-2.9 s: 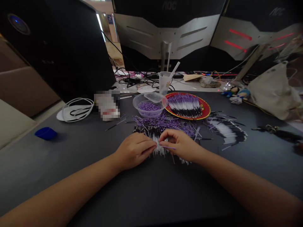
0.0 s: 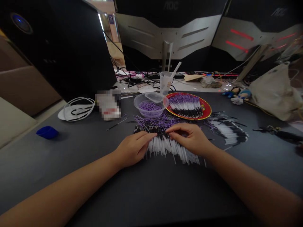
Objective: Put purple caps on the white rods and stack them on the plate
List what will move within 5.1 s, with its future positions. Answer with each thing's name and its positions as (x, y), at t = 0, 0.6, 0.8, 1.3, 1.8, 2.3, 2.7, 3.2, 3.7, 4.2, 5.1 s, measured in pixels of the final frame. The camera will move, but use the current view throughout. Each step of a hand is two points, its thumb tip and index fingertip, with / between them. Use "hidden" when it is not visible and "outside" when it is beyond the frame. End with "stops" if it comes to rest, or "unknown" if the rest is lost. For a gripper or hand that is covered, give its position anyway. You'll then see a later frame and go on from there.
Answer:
white rod with black grip: (159, 134) (157, 137) (154, 134) (169, 133) (194, 103) hidden hidden hidden hidden hidden hidden
left hand: (148, 142)/(157, 134) (149, 139)/(153, 136) (145, 131)/(148, 128) (151, 139)/(153, 132) (145, 136)/(138, 140) (142, 136)/(137, 140) (144, 136)/(138, 140) (145, 137)/(141, 140) (143, 137)/(140, 140) (143, 137)/(139, 140) (143, 129)/(140, 138)
right hand: (170, 134)/(166, 133) (165, 142)/(164, 141) (166, 143)/(162, 141) (169, 132)/(169, 136) (196, 100)/(196, 103) (188, 111)/(188, 115) (180, 122)/(182, 122) (185, 122)/(185, 123) (189, 128)/(187, 130) (188, 126)/(186, 127) (179, 131)/(178, 131)

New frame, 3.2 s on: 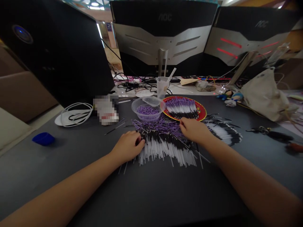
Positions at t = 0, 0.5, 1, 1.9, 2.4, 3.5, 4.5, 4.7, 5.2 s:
white rod with black grip: hidden hidden hidden (140, 135) (150, 139) (158, 144) stops
thin purple cap piece: hidden hidden hidden (175, 132) (170, 136) (165, 137) (163, 137) (162, 138) (162, 141)
left hand: (143, 141)/(139, 144) (142, 141)/(138, 144) (141, 141)/(137, 144) (141, 133)/(138, 142) (147, 144)/(152, 139) (147, 151)/(159, 147) (148, 149)/(156, 145) (148, 150)/(156, 146) (151, 150)/(157, 142)
right hand: (181, 125)/(182, 126) (186, 131)/(184, 133) (184, 129)/(183, 130) (176, 134)/(175, 134) (170, 139)/(171, 137) (169, 135)/(171, 134) (169, 133)/(171, 133) (169, 134)/(171, 134) (165, 139)/(166, 139)

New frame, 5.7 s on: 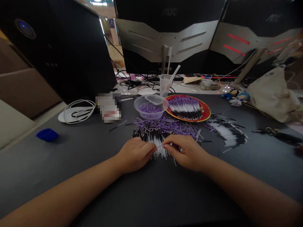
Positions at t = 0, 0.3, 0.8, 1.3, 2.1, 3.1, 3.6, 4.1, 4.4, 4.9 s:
white rod with black grip: (159, 147) (158, 150) (157, 150) (154, 144) (153, 142) (158, 137) (158, 137) (161, 140) (159, 148) (152, 139)
left hand: (155, 150)/(154, 149) (151, 153)/(152, 153) (153, 154)/(152, 155) (152, 146)/(152, 145) (149, 144)/(153, 142) (151, 147)/(158, 138) (152, 147)/(158, 137) (152, 149)/(161, 139) (154, 153)/(160, 147) (148, 139)/(152, 136)
right hand: (166, 148)/(163, 149) (165, 152)/(160, 156) (166, 154)/(157, 153) (173, 137)/(168, 135) (173, 135)/(170, 134) (174, 127)/(176, 121) (175, 126)/(176, 121) (166, 142)/(164, 141) (162, 151)/(161, 149) (164, 155)/(154, 144)

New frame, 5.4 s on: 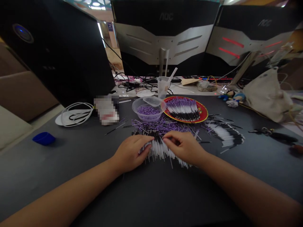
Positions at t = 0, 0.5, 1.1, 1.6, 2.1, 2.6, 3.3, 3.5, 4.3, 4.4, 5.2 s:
white rod with black grip: (151, 143) (191, 106) hidden hidden hidden hidden hidden hidden hidden hidden hidden
white rod with black grip: hidden hidden hidden hidden hidden hidden hidden (136, 128) (142, 129) (142, 130) (142, 124)
thin purple cap piece: hidden hidden hidden hidden hidden hidden hidden hidden (183, 121) (184, 120) (180, 128)
left hand: (149, 147)/(154, 139) (136, 133)/(130, 138) (138, 134)/(131, 138) (138, 135)/(131, 141) (137, 134)/(132, 139) (134, 127)/(132, 134) (136, 127)/(135, 130) (136, 128)/(136, 127) (139, 131)/(141, 129) (141, 132)/(143, 130) (141, 132)/(143, 132)
right hand: (165, 140)/(164, 141) (191, 104)/(190, 104) (195, 105)/(194, 108) (185, 128)/(184, 130) (184, 129)/(183, 129) (185, 128)/(185, 128) (186, 127)/(183, 125) (183, 130)/(180, 128) (184, 124)/(181, 121) (185, 123)/(181, 118) (180, 130)/(179, 125)

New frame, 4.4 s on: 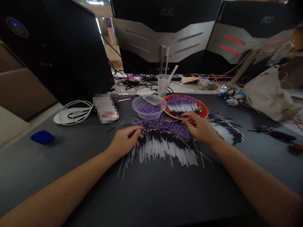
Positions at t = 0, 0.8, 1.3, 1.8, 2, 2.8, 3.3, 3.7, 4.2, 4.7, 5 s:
white rod with black grip: (143, 129) (142, 123) (153, 133) (155, 139) (154, 139) (154, 141) (154, 142) (153, 141) (157, 145) (157, 149) (156, 151)
thin purple cap piece: (184, 119) (180, 127) (175, 128) (167, 139) (166, 139) (167, 139) (167, 138) (167, 139) (163, 145) (162, 149) (159, 151)
left hand: (141, 131)/(143, 128) (141, 131)/(143, 131) (143, 140)/(150, 134) (145, 147)/(153, 140) (145, 147)/(153, 140) (146, 147)/(151, 141) (147, 148)/(151, 143) (147, 147)/(152, 143) (151, 151)/(155, 146) (151, 153)/(155, 149) (150, 154)/(154, 151)
right hand: (185, 122)/(181, 116) (180, 128)/(179, 124) (177, 124)/(176, 125) (171, 136)/(171, 136) (172, 135)/(171, 135) (170, 136)/(168, 137) (170, 137)/(168, 138) (170, 137)/(168, 137) (165, 146)/(162, 145) (163, 151)/(160, 150) (161, 152)/(158, 153)

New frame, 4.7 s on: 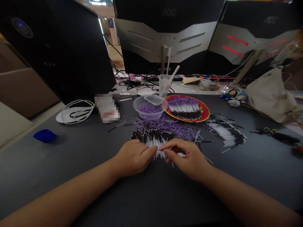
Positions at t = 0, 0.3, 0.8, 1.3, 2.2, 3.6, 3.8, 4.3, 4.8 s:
white rod with black grip: (158, 149) (157, 151) (155, 141) (152, 139) (154, 146) (160, 142) (161, 143) (163, 143) (156, 139)
left hand: (152, 153)/(156, 149) (151, 154)/(155, 151) (150, 147)/(153, 143) (147, 143)/(153, 141) (151, 151)/(157, 145) (147, 150)/(160, 143) (146, 149)/(161, 143) (149, 151)/(162, 143) (148, 142)/(153, 138)
right hand: (164, 151)/(161, 151) (162, 152)/(159, 153) (177, 133)/(172, 131) (185, 136)/(183, 137) (183, 130)/(181, 128) (178, 131)/(175, 131) (178, 130)/(177, 130) (169, 146)/(164, 140) (175, 139)/(171, 139)

